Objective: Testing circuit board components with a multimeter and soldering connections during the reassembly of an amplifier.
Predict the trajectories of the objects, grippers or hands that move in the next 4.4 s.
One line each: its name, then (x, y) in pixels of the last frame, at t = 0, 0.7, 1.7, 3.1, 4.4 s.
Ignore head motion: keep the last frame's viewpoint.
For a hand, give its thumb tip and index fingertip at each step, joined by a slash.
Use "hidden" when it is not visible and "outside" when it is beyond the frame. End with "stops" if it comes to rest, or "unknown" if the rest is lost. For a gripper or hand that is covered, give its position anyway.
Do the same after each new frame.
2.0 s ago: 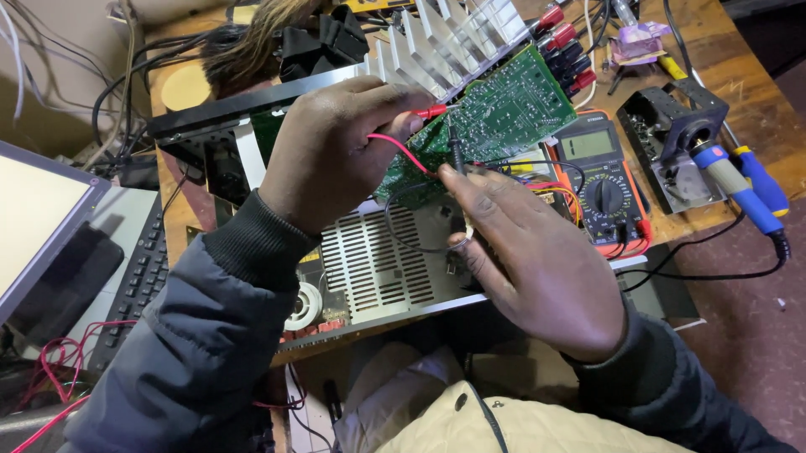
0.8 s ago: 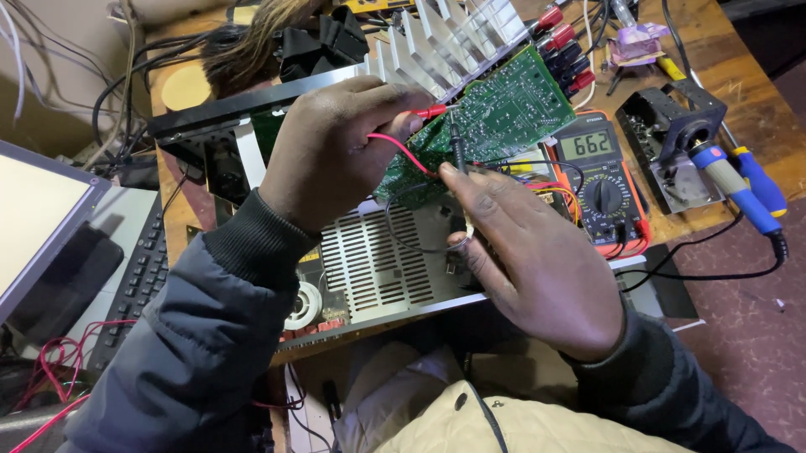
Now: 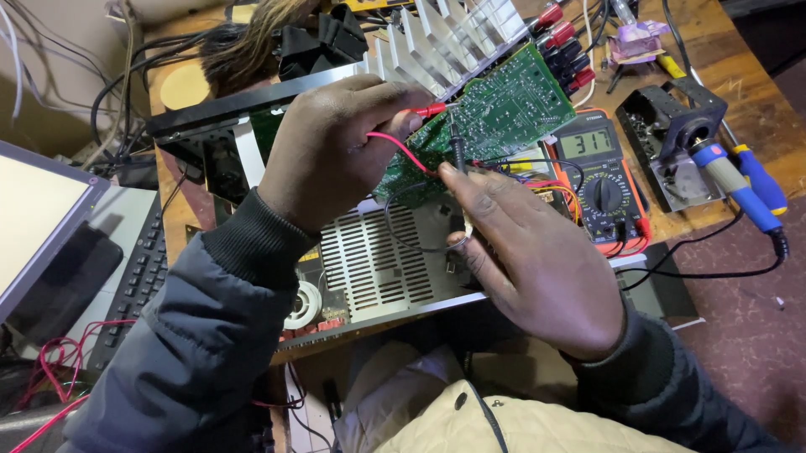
black multimeter probe: (457, 148) (455, 149) (558, 97) (553, 96) (567, 98)
right hand: (457, 241)/(445, 167) (456, 243)/(444, 169) (576, 102)/(589, 96) (568, 98)/(579, 95) (579, 99)/(595, 95)

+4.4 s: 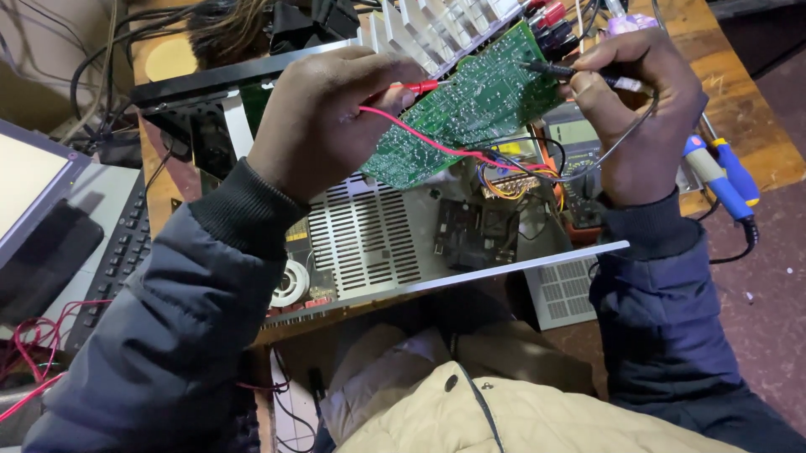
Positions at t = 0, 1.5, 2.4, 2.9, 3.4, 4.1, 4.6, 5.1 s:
red multimeter probe: (416, 88) (414, 86) (385, 269) (375, 274) (383, 274) stops
black multimeter probe: (562, 73) (586, 96) (491, 254) (516, 238) hidden hidden hidden hidden
orange digital multimeter: (579, 170) (579, 170) (579, 170) (579, 170) (589, 160) (583, 50) (576, 84) (576, 84)
left hand: (402, 91)/(419, 84) (415, 88)/(422, 94) (367, 298)/(353, 291) (399, 264)/(401, 258) (399, 268)/(397, 257) (394, 263)/(393, 253) (397, 258)/(396, 249) (400, 259)/(396, 249)
right hand: (574, 74)/(588, 70) (579, 96)/(588, 96) (489, 279)/(473, 243) (506, 248)/(504, 231) (577, 195)/(628, 142) (560, 57)/(597, 42) (553, 181)/(605, 117) (557, 182)/(612, 127)

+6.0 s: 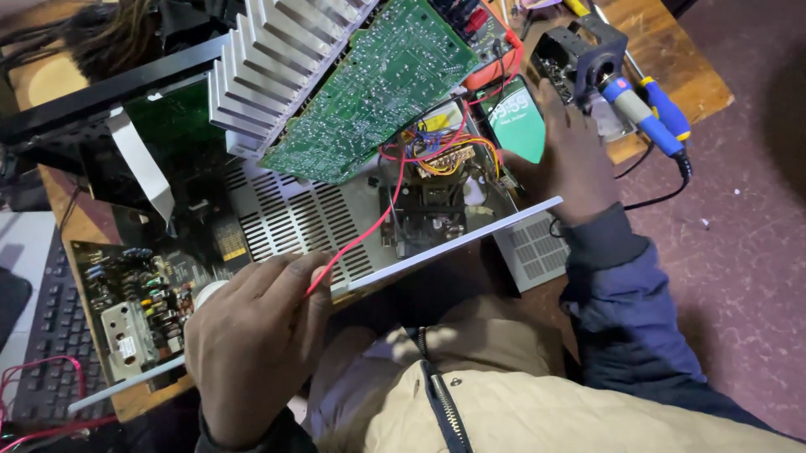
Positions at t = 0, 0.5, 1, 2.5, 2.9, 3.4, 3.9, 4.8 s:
red multimeter probe: (311, 287) (312, 287) (312, 287) (348, 257) (335, 278) (296, 273) (209, 218) (257, 170)
black multimeter probe: hidden hidden hidden (348, 219) (365, 229) (366, 229) (376, 183) (362, 150)
orange digital multimeter: (491, 50) (491, 50) (478, 46) (453, 135) stops
left hand: (328, 272)/(323, 264) (328, 273)/(322, 263) (325, 280)/(316, 278) (387, 266)/(386, 248) (367, 261)/(364, 261) (344, 253)/(329, 232) (190, 219)/(200, 209) (254, 251)/(279, 167)
right hand: (499, 156)/(545, 81) (497, 139)/(523, 67) (502, 78)/(475, 56) (351, 194)/(352, 173) (378, 255)/(362, 225) (356, 262)/(346, 219) (377, 200)/(352, 188) (343, 157)/(322, 133)

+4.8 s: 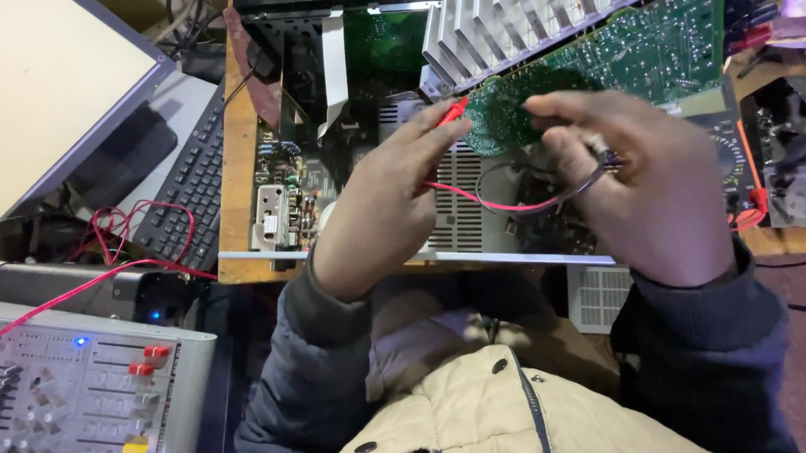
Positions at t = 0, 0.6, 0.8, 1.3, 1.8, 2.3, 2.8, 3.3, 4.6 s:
red multimeter probe: (451, 115) (449, 115) (453, 115) (455, 115) (458, 116) (458, 117) (438, 100) (526, 190) (805, 194)
black multimeter probe: (573, 132) (522, 112) (521, 109) (522, 108) (522, 111) (521, 111) outside (764, 45) hidden
green circuit board with heatsink: (567, 53) (567, 53) (567, 53) (567, 53) (567, 53) (567, 53) (575, 44) (562, 60) (461, 179)
left hand: (413, 188)/(470, 118) (411, 197)/(469, 119) (413, 195)/(470, 118) (411, 197)/(473, 118) (411, 191)/(472, 117) (412, 194)/(472, 121) (411, 166)/(449, 115) (506, 272)/(526, 254) (407, 136)/(388, 106)
right hand: (550, 132)/(539, 101) (573, 146)/(520, 97) (570, 147)/(520, 95) (559, 134)/(522, 91) (580, 152)/(523, 90) (591, 161)/(522, 93) (804, 25)/outside (618, 106)/(735, 26) (727, 202)/(685, 233)

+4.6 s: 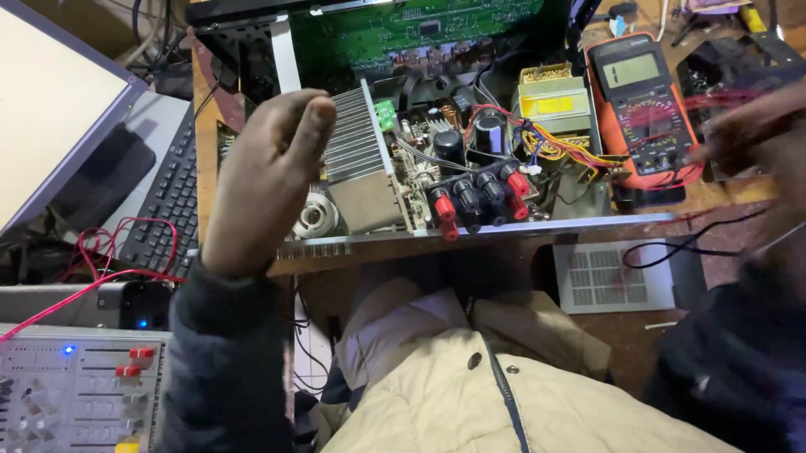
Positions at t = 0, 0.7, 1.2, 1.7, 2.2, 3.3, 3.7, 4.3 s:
green circuit board with heatsink: (409, 161) (412, 140) (392, 123) (396, 148) (401, 162) (415, 155) (412, 154) (413, 160)
metal amplifier rear panel: (460, 232) (460, 232) (460, 232) (442, 240) (445, 243) (445, 224) (440, 225) (454, 238)
left hand: (334, 117)/(331, 98) (347, 99)/(343, 91) (316, 72)/(311, 27) (336, 123)/(323, 126) (378, 123)/(372, 129) unknown
right hand: (658, 160)/(624, 192) (527, 192)/(502, 112) (489, 170)/(459, 116) (479, 250)/(470, 209) (496, 240)/(499, 240) (493, 241)/(460, 200) (491, 237)/(451, 194) (550, 246)/(465, 221)

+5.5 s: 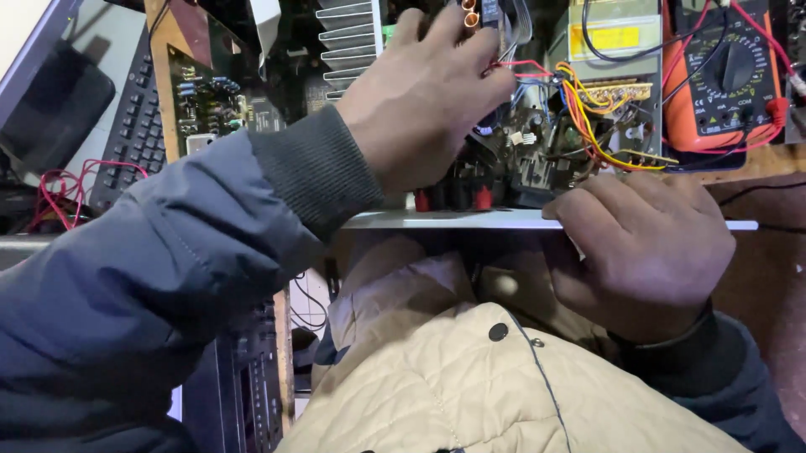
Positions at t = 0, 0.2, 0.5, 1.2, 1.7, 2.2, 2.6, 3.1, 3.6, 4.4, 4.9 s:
green circuit board with heatsink: (422, 88) (421, 87) (416, 86) (419, 79) (419, 71) (418, 73) (410, 86) (403, 97) (405, 93) (409, 87) (407, 83)
metal amplifier rear panel: (491, 220) (491, 219) (486, 218) (490, 215) (484, 191) (481, 215) (476, 227) (473, 225) (470, 210) stops
small dark circuit board: (549, 164) (549, 164) (549, 164) (549, 164) (549, 164) (549, 164) (549, 164) (549, 164) (536, 170) (554, 162) (569, 163)
left hand: (447, 114)/(486, 89) (431, 125)/(484, 86) (433, 123)/(452, 112) (456, 123)/(456, 108) (445, 116)/(450, 88) (431, 118)/(435, 106) (445, 132)/(452, 106) (442, 134)/(440, 117) (449, 125)/(459, 106) (443, 143)/(455, 114) (467, 134)/(468, 86)
right hand: (527, 222)/(566, 221) (525, 224)/(567, 221) (536, 221)/(567, 219) (515, 228)/(569, 215) (542, 219)/(488, 163) (550, 252)/(508, 216) (481, 280)/(517, 222) (482, 251)/(516, 215) (594, 174)/(516, 164) (649, 167)/(526, 166) (592, 173)/(531, 168)

